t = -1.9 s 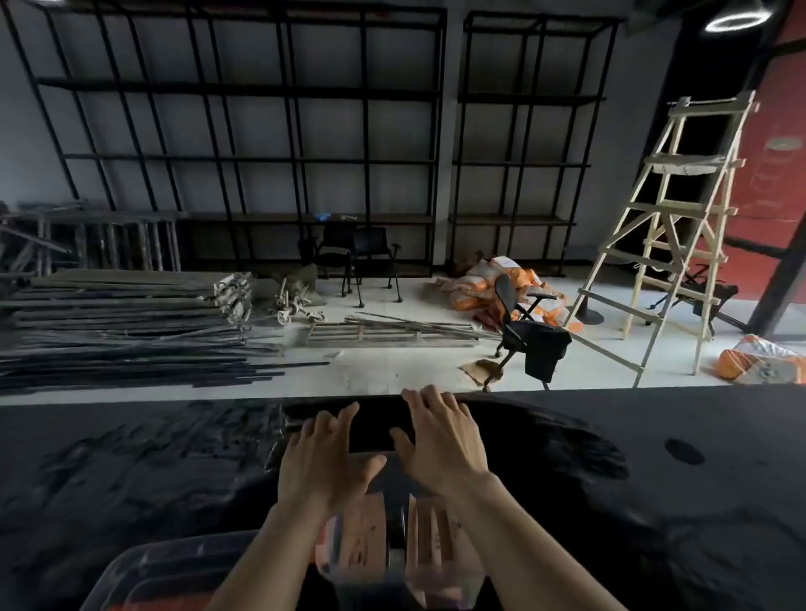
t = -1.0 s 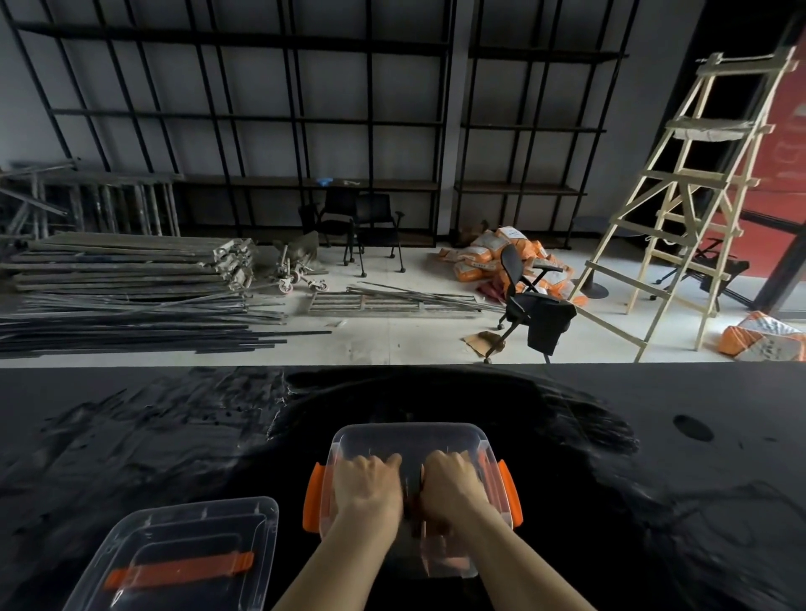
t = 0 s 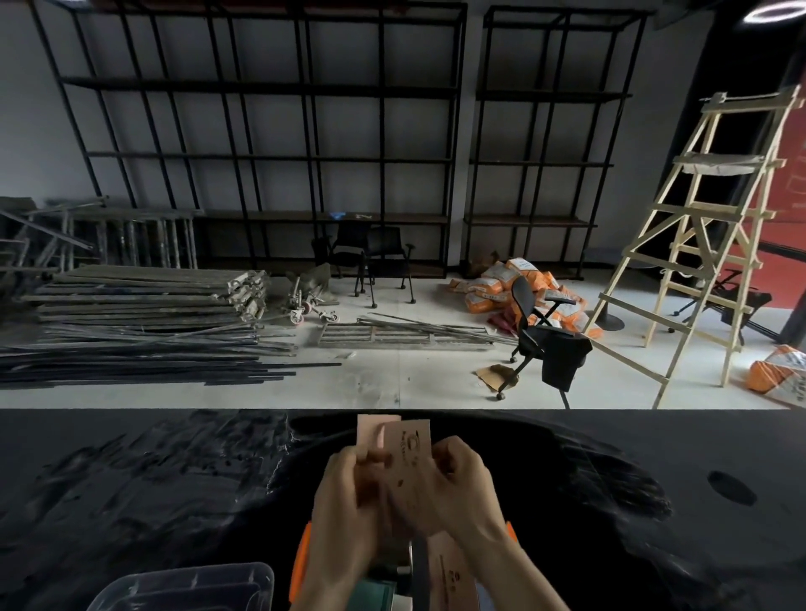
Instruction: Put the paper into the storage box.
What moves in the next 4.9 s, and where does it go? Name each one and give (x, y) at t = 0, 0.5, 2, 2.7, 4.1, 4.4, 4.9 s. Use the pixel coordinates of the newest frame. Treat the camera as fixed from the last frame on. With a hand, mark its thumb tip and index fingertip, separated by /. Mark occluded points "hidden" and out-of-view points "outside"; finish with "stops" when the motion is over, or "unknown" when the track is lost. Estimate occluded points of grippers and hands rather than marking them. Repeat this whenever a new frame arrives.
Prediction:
stack of brown paper cards: (401, 464) (395, 472) (484, 473) (420, 439) (417, 467) (436, 446) (424, 437)
left hand: (367, 489)/(386, 468) (396, 470)/(403, 468) (407, 478)/(409, 492) (415, 441)/(415, 443) (367, 428)/(386, 423) (392, 412)/(404, 428) (419, 439)/(424, 435)
right hand: (422, 455)/(425, 466) (404, 444)/(407, 458) (493, 465)/(478, 466) (428, 462)/(418, 424) (455, 437)/(446, 457) (473, 444)/(448, 454) (433, 409)/(405, 423)

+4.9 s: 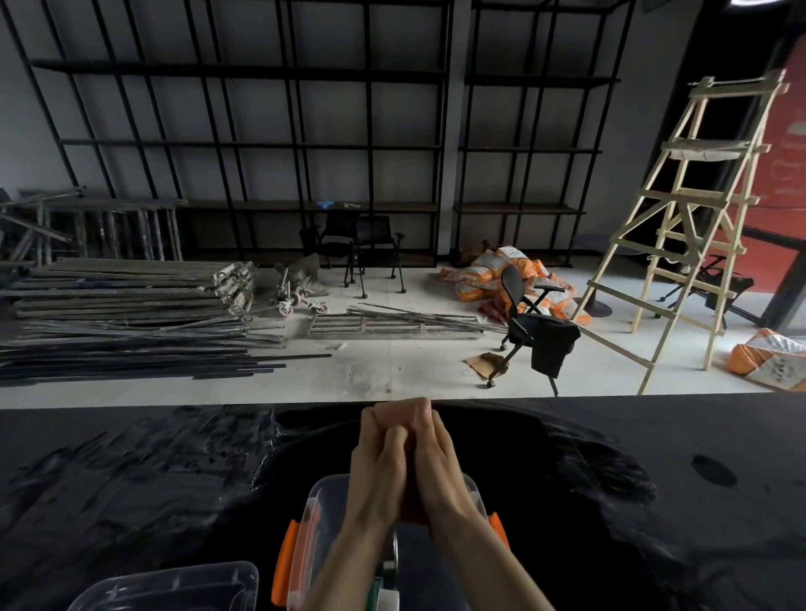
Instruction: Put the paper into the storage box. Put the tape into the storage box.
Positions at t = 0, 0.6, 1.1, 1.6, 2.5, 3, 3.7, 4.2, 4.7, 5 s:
clear storage box with orange latches: (393, 552) (393, 552) (395, 560) (398, 555) (400, 547) (372, 543) (409, 550) (400, 552) stops
stack of brown paper cards: (404, 435) (420, 471) (436, 558) (451, 576) (452, 572) (431, 574) stops
green bottle with white cap: (380, 597) (380, 597) (380, 597) (380, 597) (380, 597) (380, 597) (380, 597) (380, 597) (354, 605) (348, 597)
small round jar with metal lid: (384, 554) (384, 554) (384, 554) (384, 554) (384, 554) (372, 542) (361, 531) (352, 529) stops
left hand: (403, 433)/(408, 429) (413, 457)/(407, 452) (435, 542)/(431, 533) (443, 567)/(435, 539) (435, 584)/(451, 528) (413, 555)/(426, 521) (373, 539)/(365, 526) (327, 508)/(318, 480) stops
right hand: (418, 402)/(389, 418) (429, 437)/(430, 457) (452, 487)/(463, 485) (451, 510)/(463, 493) (462, 497)/(458, 472) (436, 472)/(429, 459) (467, 479)/(461, 464) (422, 551)/(422, 550) (372, 568)/(388, 590) (359, 592)/(388, 597)

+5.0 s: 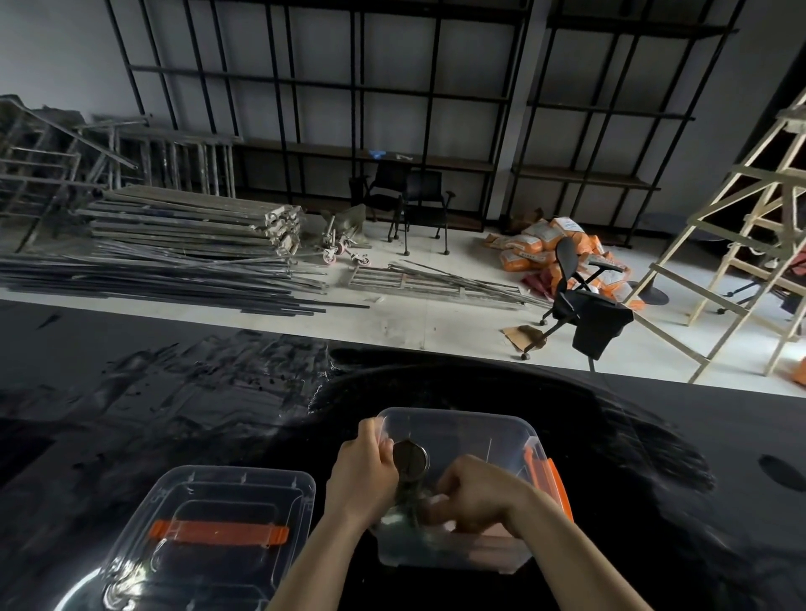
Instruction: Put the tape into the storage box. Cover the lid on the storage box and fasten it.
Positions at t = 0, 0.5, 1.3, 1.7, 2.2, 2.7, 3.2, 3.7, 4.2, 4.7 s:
clear storage box with orange latches: (458, 488) (457, 487) (464, 487) (462, 493) (462, 493) (462, 493) (462, 493) (462, 493) (462, 493) (466, 510)
clear lid with orange handle: (215, 534) (215, 534) (215, 534) (215, 534) (214, 544) (253, 413) (456, 379) (476, 348) (474, 415) (465, 469)
left hand: (385, 435)/(382, 416) (385, 436)/(382, 416) (391, 432)/(385, 413) (297, 413)/(291, 407) (154, 519)/(124, 522) (176, 377)/(184, 411) (375, 360)/(373, 351) (395, 336)/(393, 323) (397, 392)/(389, 370) (399, 432)/(392, 419)
right hand: (416, 517)/(440, 527) (415, 470)/(435, 500) (413, 442)/(415, 480) (348, 405)/(343, 410) (259, 521)/(290, 496) (337, 390)/(335, 370) (548, 385)/(538, 364) (570, 354)/(572, 348) (553, 375)/(551, 392) (544, 435)/(551, 449)

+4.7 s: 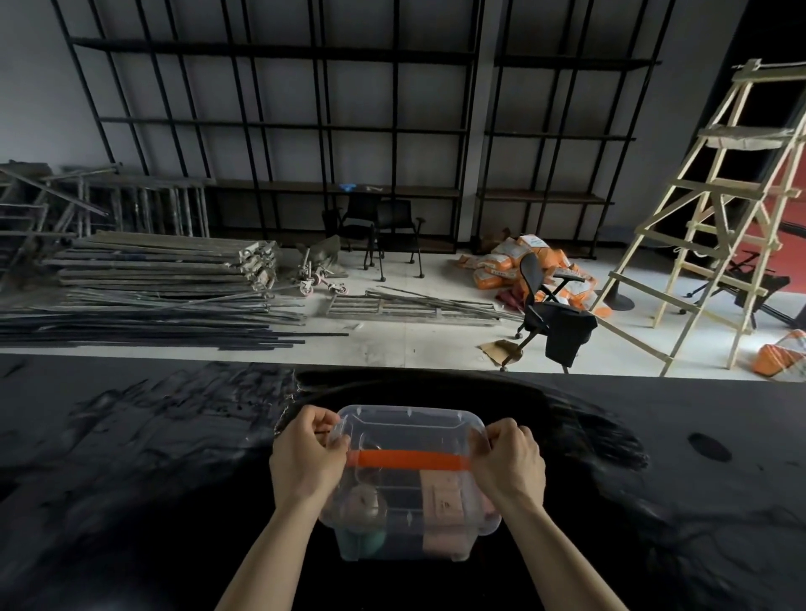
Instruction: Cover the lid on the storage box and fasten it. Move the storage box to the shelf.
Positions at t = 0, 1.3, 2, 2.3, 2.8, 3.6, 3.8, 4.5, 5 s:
clear storage box with orange latches: (408, 498) (406, 468) (409, 467) (441, 476) (617, 513) outside hidden hidden hidden
clear lid with orange handle: (408, 462) (407, 440) (409, 441) (440, 449) (620, 481) outside hidden hidden hidden
stack of brown paper cards: (442, 504) (442, 504) (442, 479) (472, 490) (655, 551) outside hidden hidden hidden
green bottle with white cap: (363, 519) (363, 519) (365, 489) (394, 496) (553, 504) outside outside hidden hidden
small round jar with metal lid: (366, 471) (366, 471) (371, 440) (401, 446) (572, 610) outside outside hidden hidden
left hand: (348, 434)/(340, 423) (346, 405)/(333, 401) (355, 403)/(353, 406) (397, 427)/(389, 411) (570, 436)/(561, 418) outside outside unknown
right hand: (478, 425)/(486, 438) (473, 406)/(486, 411) (470, 407)/(472, 406) (498, 420)/(504, 412) (716, 486)/(714, 473) unknown

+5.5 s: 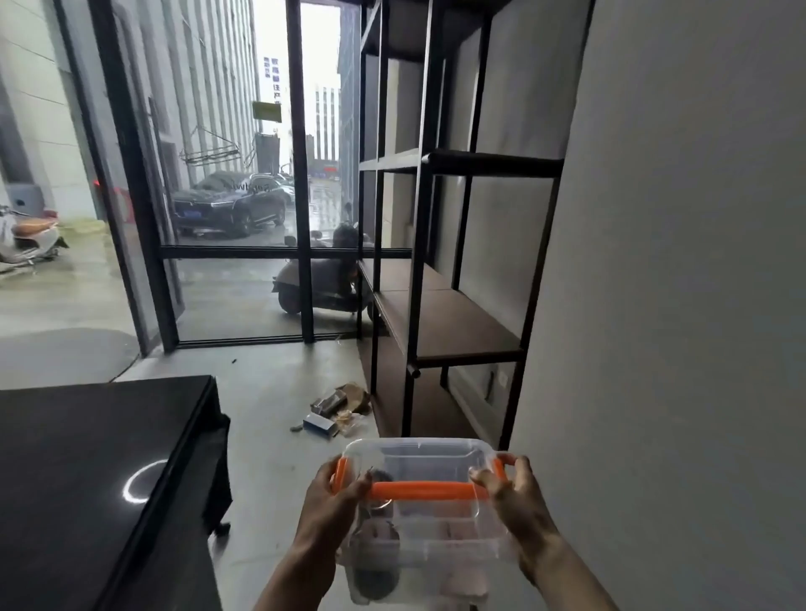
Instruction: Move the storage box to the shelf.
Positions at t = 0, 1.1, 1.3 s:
clear storage box with orange latches: (421, 524) (325, 292) (325, 280)
clear lid with orange handle: (421, 491) (324, 284) (325, 272)
stack of brown paper cards: (462, 554) (340, 296) (338, 284)
green bottle with white cap: (375, 554) (308, 300) (311, 285)
small round jar with metal lid: (377, 491) (307, 284) (311, 272)
left hand: (374, 469)/(348, 451) (306, 276)/(296, 277) (311, 265)/(302, 267)
right hand: (473, 469)/(488, 458) (345, 275)/(351, 274) (342, 265)/(349, 266)

